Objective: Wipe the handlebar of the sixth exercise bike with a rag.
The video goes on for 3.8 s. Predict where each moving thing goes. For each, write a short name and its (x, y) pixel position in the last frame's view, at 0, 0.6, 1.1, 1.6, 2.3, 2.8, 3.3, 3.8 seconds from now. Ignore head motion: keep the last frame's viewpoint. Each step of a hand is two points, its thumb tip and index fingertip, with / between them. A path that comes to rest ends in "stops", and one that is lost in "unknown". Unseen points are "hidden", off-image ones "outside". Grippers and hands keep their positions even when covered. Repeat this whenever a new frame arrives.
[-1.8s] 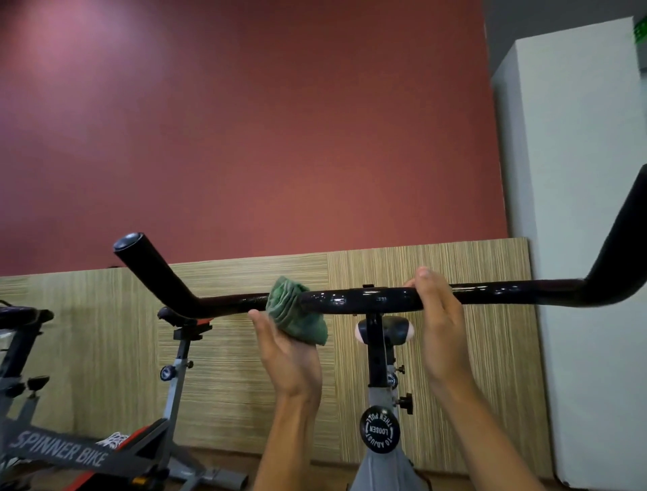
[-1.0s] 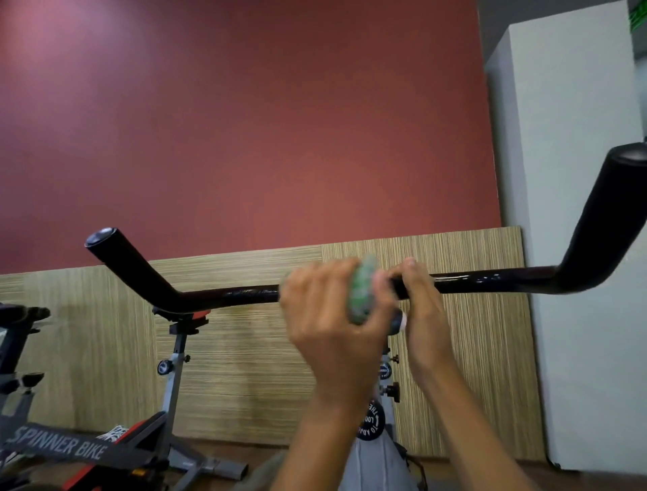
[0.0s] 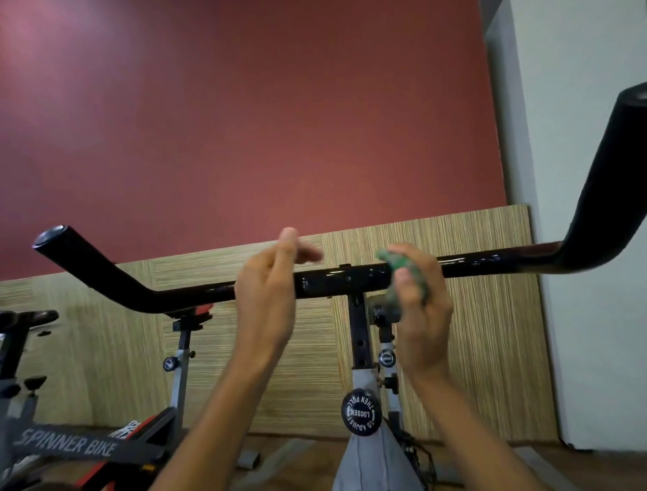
green checked rag: (402, 279) (398, 272) (445, 290) (451, 287) (557, 266) (593, 209) (599, 210) (609, 327)
left hand: (284, 226)/(321, 253) (293, 235)/(297, 288) (431, 321)/(418, 261) (454, 305)/(425, 254) (618, 264)/(564, 224) (585, 177)/(615, 190) (586, 163)/(627, 186) (557, 285)/outside
right hand: (398, 264)/(387, 246) (401, 249)/(376, 250) (472, 257)/(428, 257) (496, 295)/(451, 292) outside/(620, 74) outside/(605, 89) outside (579, 345)/(571, 299)

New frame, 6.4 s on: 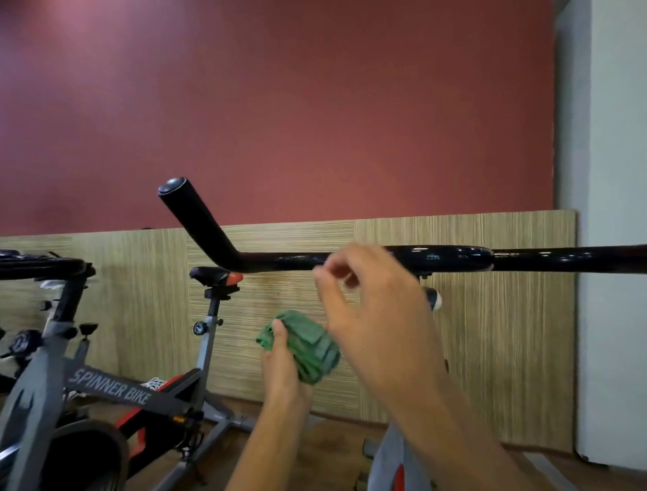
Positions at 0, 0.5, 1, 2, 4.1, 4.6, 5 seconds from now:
green checked rag: (302, 346) (303, 300) (303, 261) (211, 206) (367, 286) (328, 233) (364, 160)
right hand: (309, 266)/(312, 266) (330, 229)/(373, 262) (338, 226)/(376, 258) (345, 223)/(376, 263) (333, 224)/(364, 249) (384, 213)/(381, 229) (364, 152)/(367, 155)

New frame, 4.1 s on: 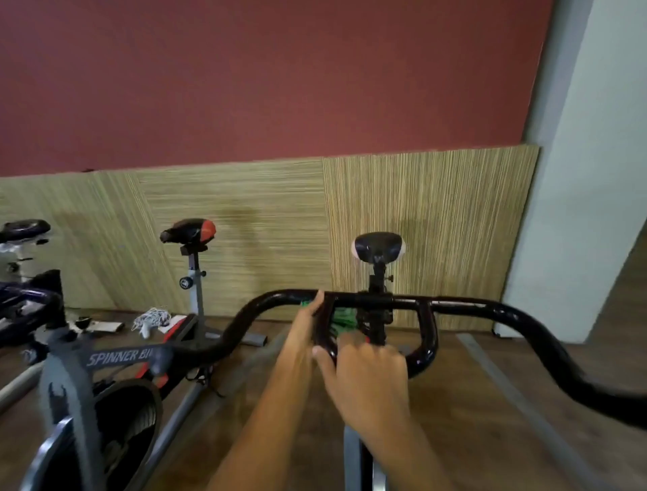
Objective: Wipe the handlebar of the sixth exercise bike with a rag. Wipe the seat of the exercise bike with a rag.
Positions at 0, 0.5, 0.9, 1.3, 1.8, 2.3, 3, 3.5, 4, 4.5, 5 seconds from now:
green checked rag: (339, 318) (302, 307) (332, 291) (437, 278) outside outside (623, 201) (498, 183) (453, 194) (417, 216) (389, 254)
left hand: (325, 297)/(338, 316) (314, 317)/(320, 319) (344, 276)/(349, 285) (413, 217)/(435, 255) outside outside (583, 194)/(592, 221) (469, 177)/(487, 189) (449, 181)/(446, 195) (403, 213)/(391, 222) (373, 251)/(373, 249)
right hand: (308, 338)/(335, 345) (351, 311)/(349, 312) (332, 307)/(334, 276) (447, 268)/(445, 255) outside outside (620, 195)/(619, 196) (495, 173)/(493, 175) (454, 166)/(437, 192) (415, 208)/(404, 214) (384, 248)/(386, 258)

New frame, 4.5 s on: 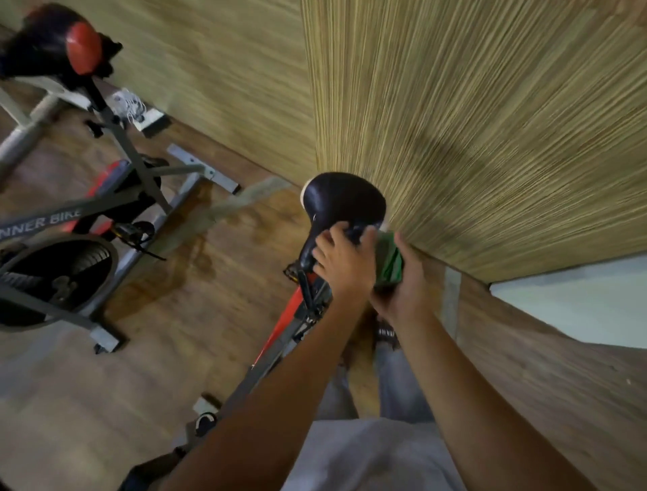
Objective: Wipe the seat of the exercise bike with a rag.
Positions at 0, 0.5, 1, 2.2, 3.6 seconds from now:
green checked rag: (387, 259) (344, 243) (338, 248) (325, 243) (316, 233)
left hand: (370, 229)/(347, 225) (312, 237)/(321, 225) (312, 236)/(316, 224) (272, 256)/(298, 254) (304, 253)/(314, 252)
right hand: (396, 238)/(369, 237) (338, 233)/(342, 238) (355, 236)/(353, 239) (293, 277)/(298, 273) (313, 238)/(314, 218)

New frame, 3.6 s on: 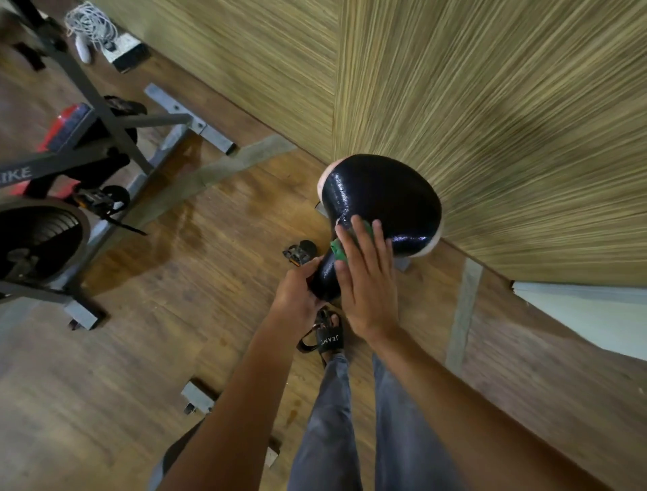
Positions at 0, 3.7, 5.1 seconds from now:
green checked rag: (342, 248) (360, 323) hidden
left hand: (319, 266)/(331, 263) (316, 257)/(321, 273) unknown
right hand: (337, 258)/(339, 224) (328, 304)/(336, 298) unknown

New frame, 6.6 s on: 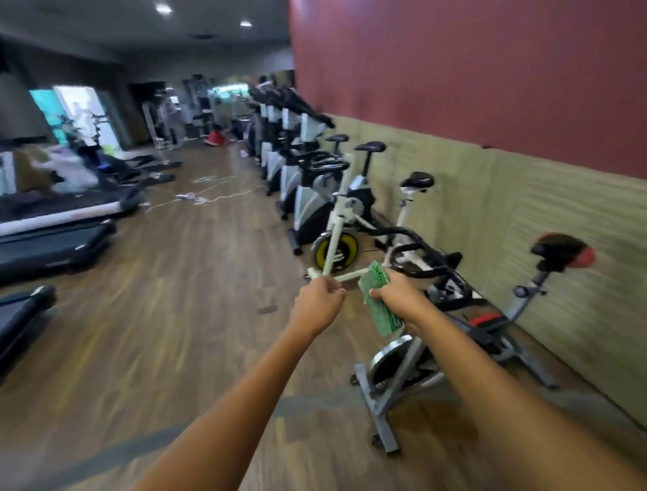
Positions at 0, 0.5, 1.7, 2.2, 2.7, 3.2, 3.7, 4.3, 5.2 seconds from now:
green checked rag: (379, 300) (496, 269) (557, 266) (552, 265) (574, 264) (576, 242) (569, 237) (565, 239) (546, 257)
left hand: (342, 292)/(344, 291) (469, 244)/(472, 248) (544, 238)/(537, 240) (544, 246)/(541, 257) (538, 249)/(536, 257) (540, 251)/(551, 261) (540, 254)/(550, 259) (523, 253)/(544, 261) (539, 244)/(547, 249)
right hand: (370, 295)/(363, 281) (492, 262)/(489, 257) (569, 255)/(555, 262) (570, 249)/(560, 263) (582, 257)/(587, 268) (562, 235)/(571, 237) (555, 233)/(553, 233) (542, 237)/(540, 245) (564, 239)/(551, 258)

